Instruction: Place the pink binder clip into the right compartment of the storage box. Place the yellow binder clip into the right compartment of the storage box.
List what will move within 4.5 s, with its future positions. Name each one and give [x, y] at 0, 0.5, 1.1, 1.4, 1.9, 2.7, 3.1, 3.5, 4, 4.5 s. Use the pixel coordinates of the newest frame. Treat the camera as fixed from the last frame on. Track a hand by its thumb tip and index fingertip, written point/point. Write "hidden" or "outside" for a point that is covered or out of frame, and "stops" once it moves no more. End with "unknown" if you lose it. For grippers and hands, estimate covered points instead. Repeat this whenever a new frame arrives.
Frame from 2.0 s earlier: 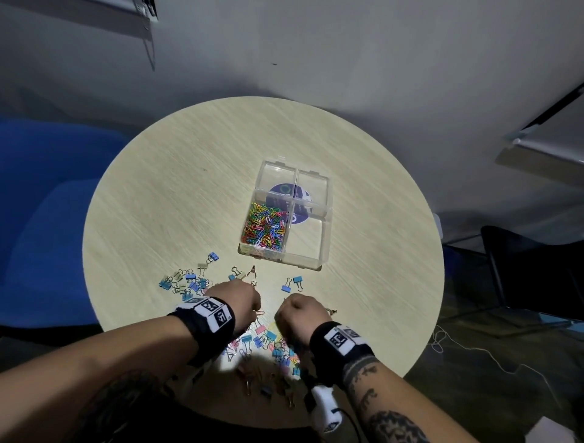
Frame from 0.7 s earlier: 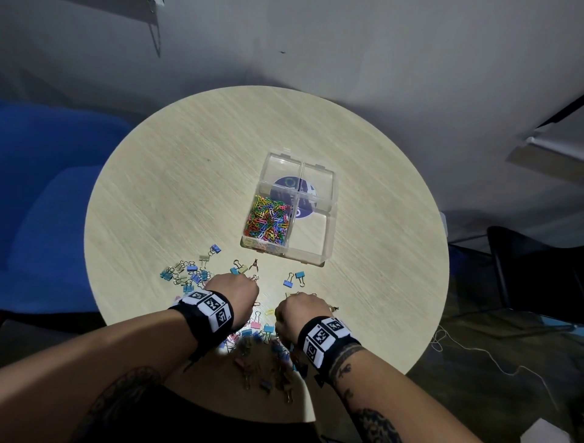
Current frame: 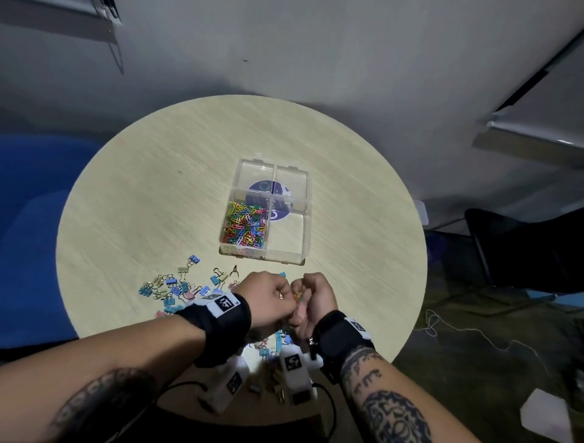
small bunch of paper clips: [296, 296] hidden hidden hidden [322, 310] [252, 214] hidden hidden hidden hidden
left hand: [291, 300]/[286, 304] [253, 309]/[248, 308] [243, 315]/[241, 318] [245, 317]/[243, 319] [247, 320]/[246, 322] [231, 215]/[236, 226] [236, 203]/[238, 202] [231, 222]/[245, 217] [248, 278]/[255, 283] [287, 326]/[295, 311]
right hand: [301, 281]/[299, 292] [328, 315]/[329, 328] [318, 336]/[314, 341] [319, 339]/[321, 346] [319, 307]/[321, 309] [257, 215]/[249, 213] [270, 213]/[264, 196] [275, 226]/[265, 204] [328, 282]/[328, 277] [311, 317]/[315, 303]

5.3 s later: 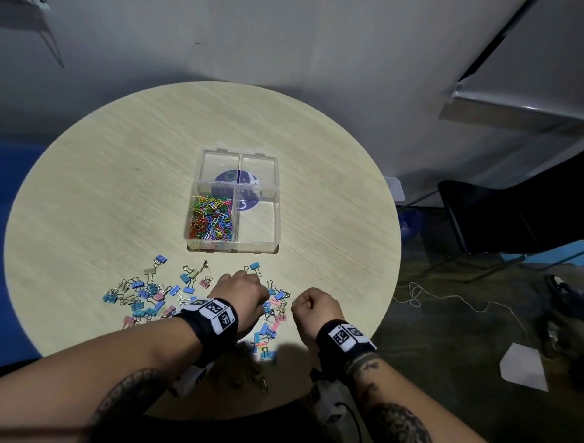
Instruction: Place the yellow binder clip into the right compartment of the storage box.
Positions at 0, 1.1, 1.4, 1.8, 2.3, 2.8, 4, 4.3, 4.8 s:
left hand: [266, 302]/[267, 296] [259, 303]/[266, 302] [259, 302]/[260, 304] [245, 297]/[242, 297] [211, 298]/[220, 294] [188, 292]/[196, 298] [241, 325]/[238, 325] [229, 300]/[230, 303] [236, 346]/[243, 324]
right hand: [300, 305]/[296, 305] [290, 322]/[288, 322] [308, 314]/[310, 320] [307, 297]/[308, 292] [283, 295]/[276, 301] [275, 301]/[277, 302] [278, 349]/[275, 350] [259, 360]/[270, 346] [279, 321]/[286, 312]

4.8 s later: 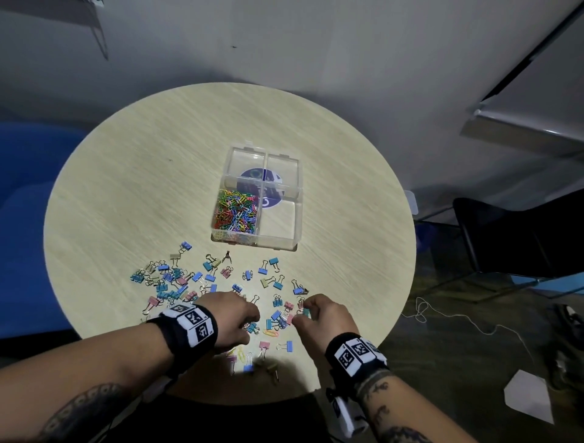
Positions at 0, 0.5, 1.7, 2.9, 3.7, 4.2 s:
bunch of colored paper clips: hidden hidden [297, 313] hidden hidden [286, 341]
left hand: [253, 335]/[259, 315] [251, 286]/[247, 290] [241, 308]/[242, 307] [236, 318]/[233, 320] [198, 329]/[218, 312] [228, 350]/[241, 341]
right hand: [295, 315]/[302, 307] [269, 329]/[272, 331] [292, 310]/[298, 316] [270, 318]/[273, 306] [262, 315]/[263, 315] [274, 328]/[281, 327]

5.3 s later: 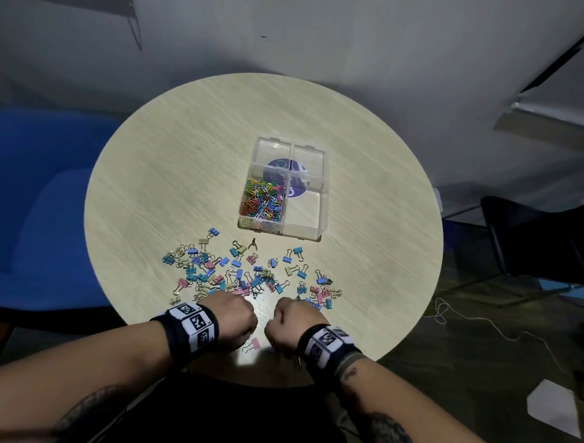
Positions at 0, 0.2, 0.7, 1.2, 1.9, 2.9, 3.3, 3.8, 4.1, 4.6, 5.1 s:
left hand: [248, 331]/[244, 330] [248, 327]/[244, 327] [256, 299]/[260, 289] [242, 280]/[240, 284] [250, 281]/[252, 286] [198, 273]/[195, 281] [221, 322]/[233, 318] [217, 320]/[228, 313] [220, 315]/[228, 306] [229, 301]/[236, 299] [239, 270]/[244, 287]
right hand: [277, 324]/[280, 324] [308, 313]/[313, 314] [322, 325]/[327, 311] [284, 362]/[284, 352] [277, 347]/[274, 332] [270, 307]/[266, 311] [243, 323]/[255, 320] [255, 318]/[260, 315] [256, 316]/[255, 321] [260, 317]/[261, 314] [251, 293]/[255, 298]

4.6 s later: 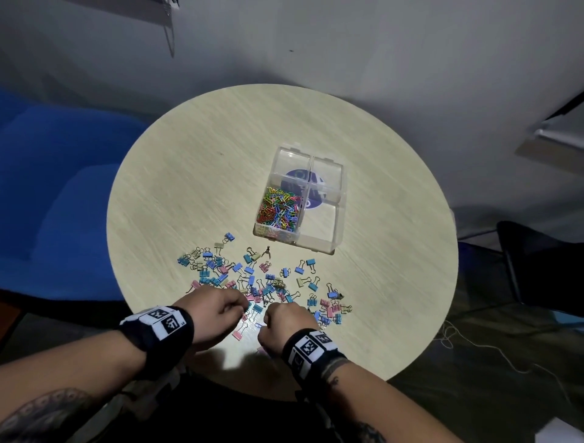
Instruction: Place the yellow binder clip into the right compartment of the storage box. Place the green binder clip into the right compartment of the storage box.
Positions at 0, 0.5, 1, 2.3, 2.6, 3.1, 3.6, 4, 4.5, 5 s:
pile of colored binder clips: [255, 285] [255, 285] [255, 285] [239, 282] [246, 285] [257, 284] [271, 283] [276, 287] [272, 286] [272, 292]
left hand: [241, 308]/[247, 306] [253, 278]/[257, 296] [261, 248]/[265, 259] [207, 328]/[219, 260] [222, 309]/[235, 266] [218, 281]/[230, 264] [246, 334]/[265, 279] [252, 319]/[265, 298] [257, 355]/[271, 342] [203, 291]/[214, 276]
right hand: [269, 327]/[270, 324] [264, 302]/[267, 308] [271, 259]/[266, 260] [267, 304]/[259, 287] [280, 286]/[273, 276] [316, 286]/[306, 273] [316, 306]/[328, 283] [324, 301]/[321, 289] [298, 375]/[307, 346] [338, 319]/[337, 313]

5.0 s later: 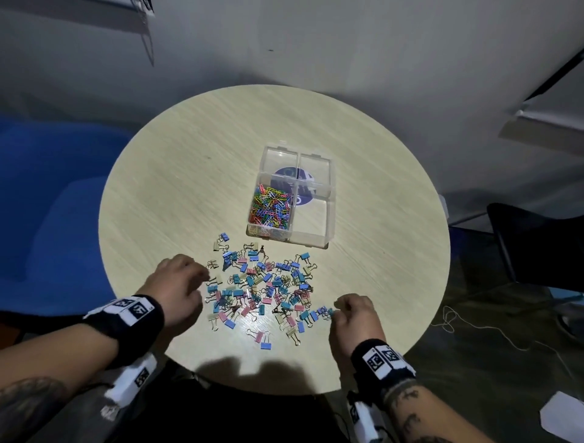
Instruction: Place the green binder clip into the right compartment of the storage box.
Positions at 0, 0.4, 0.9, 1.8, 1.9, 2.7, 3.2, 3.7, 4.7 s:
yellow binder clip: [186, 310] [186, 310] [184, 357] hidden hidden hidden hidden hidden hidden
blue binder clips: [319, 313] [312, 311] [304, 311] [298, 282] [308, 281] [302, 263] [318, 273] [336, 283] [331, 214]
left hand: [199, 294]/[210, 279] [195, 314]/[207, 298] [179, 368]/[196, 343] [221, 281]/[238, 282] [226, 275]/[241, 273] [273, 266]/[279, 255] [275, 264]/[274, 264] [263, 245]/[265, 246] [305, 204]/[319, 196]
right hand: [334, 310]/[333, 305] [315, 312]/[315, 301] [296, 317]/[303, 296] [307, 282]/[305, 286] [317, 281]/[311, 276] [287, 267]/[289, 273] [319, 271]/[315, 278] [338, 281]/[331, 272] [333, 223]/[331, 206]

